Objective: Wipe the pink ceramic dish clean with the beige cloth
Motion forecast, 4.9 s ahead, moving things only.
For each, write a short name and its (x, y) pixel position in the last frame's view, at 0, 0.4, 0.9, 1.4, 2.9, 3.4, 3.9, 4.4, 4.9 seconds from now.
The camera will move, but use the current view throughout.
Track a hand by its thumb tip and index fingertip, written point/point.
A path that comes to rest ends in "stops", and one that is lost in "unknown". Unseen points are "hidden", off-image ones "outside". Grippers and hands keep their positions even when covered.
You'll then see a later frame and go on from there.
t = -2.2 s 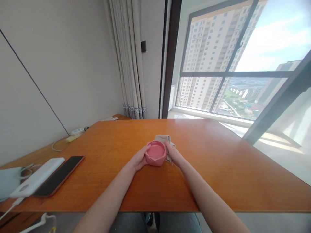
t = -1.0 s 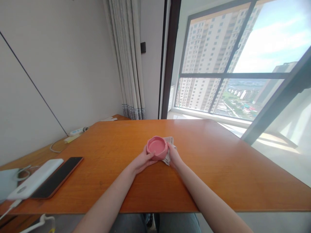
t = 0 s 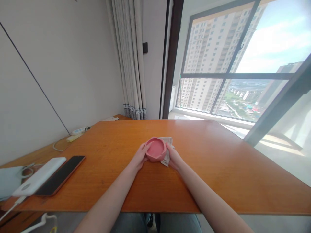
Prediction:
pink ceramic dish: (155, 149) (160, 148) (156, 144) (155, 150) hidden (203, 141) (203, 142) stops
beige cloth: (167, 150) (169, 153) (166, 152) (167, 154) (163, 155) (159, 155) (159, 155) (158, 155) (149, 150)
left hand: (150, 143)/(150, 141) (150, 143)/(155, 145) (152, 145)/(152, 145) (148, 142)/(155, 144) (160, 168)/(160, 160) (150, 161)/(155, 159) (152, 162)/(155, 160) (153, 153)/(154, 153) (135, 143)/(132, 141)

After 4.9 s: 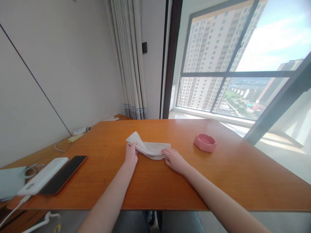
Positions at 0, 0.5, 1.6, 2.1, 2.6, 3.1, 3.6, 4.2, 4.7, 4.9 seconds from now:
beige cloth: (150, 149) (152, 149) (152, 150) (152, 151) (152, 151) (152, 151) (151, 153) (160, 152) (162, 152) (166, 155)
left hand: (136, 143)/(133, 140) (149, 156)/(149, 151) (128, 156)/(132, 155) (127, 156)/(130, 157) (133, 153)/(129, 153) (132, 151)/(128, 154) (134, 142)/(132, 145) (167, 160)/(168, 158) (174, 163)/(173, 165) (166, 152)/(166, 151)
right hand: (166, 159)/(162, 155) (171, 155)/(168, 151) (176, 159)/(173, 159) (174, 161)/(172, 163) (167, 159)/(168, 158) (165, 161)/(166, 160) (161, 163)/(161, 160) (173, 149)/(169, 148) (172, 152)/(171, 147) (173, 155)/(170, 150)

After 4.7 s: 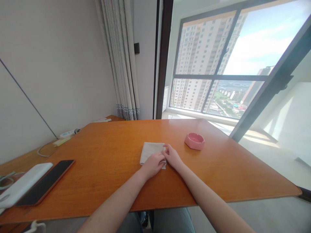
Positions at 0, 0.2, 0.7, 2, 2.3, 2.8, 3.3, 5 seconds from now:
beige cloth: (153, 153) (157, 155) (155, 155) (155, 155) (158, 155) (160, 152) (211, 162) (215, 164)
left hand: (165, 163)/(165, 165) (158, 152)/(158, 152) (154, 153)/(151, 146) (155, 153)/(152, 146) (157, 157)/(153, 147) (155, 153)/(153, 146) (155, 157)/(153, 149) (148, 143)/(145, 150)
right hand: (164, 152)/(163, 147) (165, 155)/(162, 150) (155, 157)/(155, 148) (164, 146)/(165, 148) (164, 147)/(167, 148) (168, 145)/(167, 144) (218, 154)/(217, 152) (142, 154)/(141, 148)

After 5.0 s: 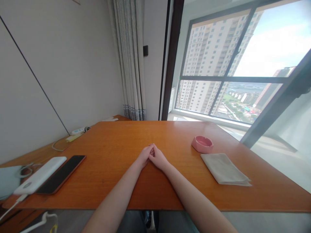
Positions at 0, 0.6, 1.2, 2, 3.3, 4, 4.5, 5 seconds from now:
pink ceramic dish: (203, 144) (203, 144) (179, 140) (113, 140) (99, 146) stops
beige cloth: (224, 169) (224, 169) (224, 169) (224, 169) (217, 168) (139, 170) (85, 171) (84, 173)
left hand: (155, 144)/(152, 151) (156, 146)/(154, 149) (163, 155)/(163, 144) (119, 144)/(114, 146) (138, 177)/(141, 178) unknown
right hand: (148, 155)/(147, 148) (200, 146)/(211, 143) (178, 149)/(182, 147) (170, 153)/(169, 141) (216, 161)/(217, 162) (138, 173)/(139, 165) (150, 171)/(149, 167) (158, 147)/(157, 144)

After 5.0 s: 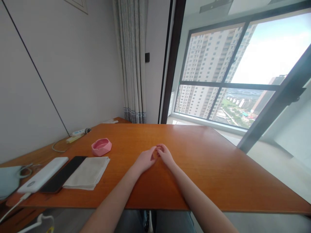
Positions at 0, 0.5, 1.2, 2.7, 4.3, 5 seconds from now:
pink ceramic dish: (102, 147) (102, 147) (102, 147) (150, 150) (156, 155) (157, 157)
beige cloth: (88, 173) (88, 173) (88, 173) (88, 173) (106, 171) (163, 145)
left hand: (155, 158)/(156, 149) (156, 156)/(155, 158) (157, 157)/(156, 156) (155, 157)/(153, 157) (101, 167)/(99, 166) (158, 142)/(158, 133)
right hand: (158, 150)/(157, 147) (158, 156)/(157, 156) (155, 157)/(159, 158) (163, 146)/(163, 146) (162, 150)/(161, 147) (166, 144)/(161, 143)

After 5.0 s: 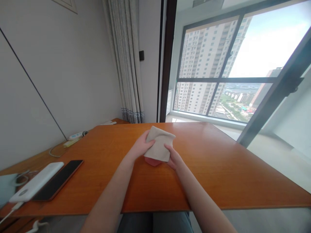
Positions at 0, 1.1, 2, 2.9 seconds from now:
pink ceramic dish: (154, 157) (152, 145) (147, 142) (149, 144)
beige cloth: (159, 144) (157, 150) (149, 150) (155, 151)
left hand: (155, 141)/(155, 132) (151, 145)/(150, 143) (142, 140)/(142, 140) (149, 145)/(145, 140)
right hand: (164, 143)/(159, 142) (154, 156)/(154, 152) (149, 155)/(147, 154) (155, 155)/(153, 156)

